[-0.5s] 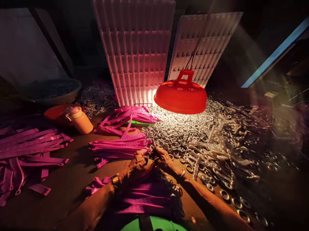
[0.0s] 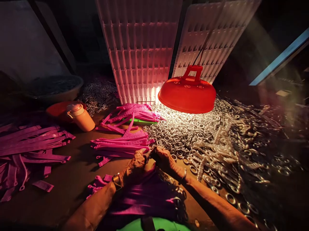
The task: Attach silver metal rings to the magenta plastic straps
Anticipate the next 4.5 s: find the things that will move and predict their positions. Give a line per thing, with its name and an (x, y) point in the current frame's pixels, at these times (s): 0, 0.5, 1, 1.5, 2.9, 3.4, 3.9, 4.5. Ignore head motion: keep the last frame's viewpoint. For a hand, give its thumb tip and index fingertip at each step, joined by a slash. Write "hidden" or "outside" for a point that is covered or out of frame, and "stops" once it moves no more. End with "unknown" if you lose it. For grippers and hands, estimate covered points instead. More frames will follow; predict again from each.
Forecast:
magenta plastic strap: hidden (146, 151) (148, 153) (149, 153) (155, 170) (157, 208) (157, 209) (161, 207)
silver metal ring: (152, 148) (155, 146) (157, 157) (156, 151) (162, 172) (164, 188) (165, 205) (168, 204)
right hand: (157, 156)/(155, 157) (154, 151)/(153, 151) (157, 148)/(156, 147) (159, 153)/(155, 145) (159, 204)/(153, 182) unknown

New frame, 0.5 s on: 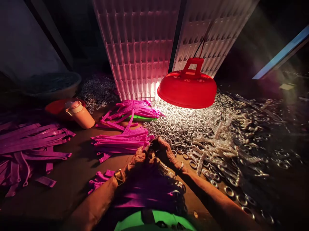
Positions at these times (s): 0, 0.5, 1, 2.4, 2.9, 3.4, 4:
magenta plastic strap: (146, 147) (148, 149) (149, 149) (155, 166) (156, 202) (157, 203) (161, 201)
silver metal ring: (154, 142) (157, 153) (156, 147) (162, 168) (163, 183) (165, 199) (168, 198)
left hand: (153, 149)/(151, 152) (150, 148)/(149, 151) (154, 150)/(148, 154) (162, 175)/(157, 186) (170, 208)/(160, 225) (166, 210)/(157, 229) (165, 204)/(164, 218)
right hand: (154, 146)/(153, 147) (157, 144)/(156, 143) (159, 149)/(155, 141) (158, 198)/(153, 177) unknown

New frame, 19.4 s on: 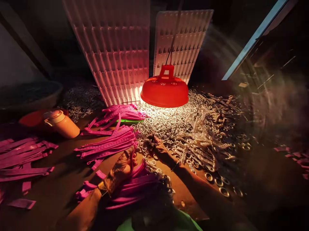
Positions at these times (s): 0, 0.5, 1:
right hand: (146, 141)/(147, 142) (145, 153)/(139, 146) (142, 147)/(142, 147)

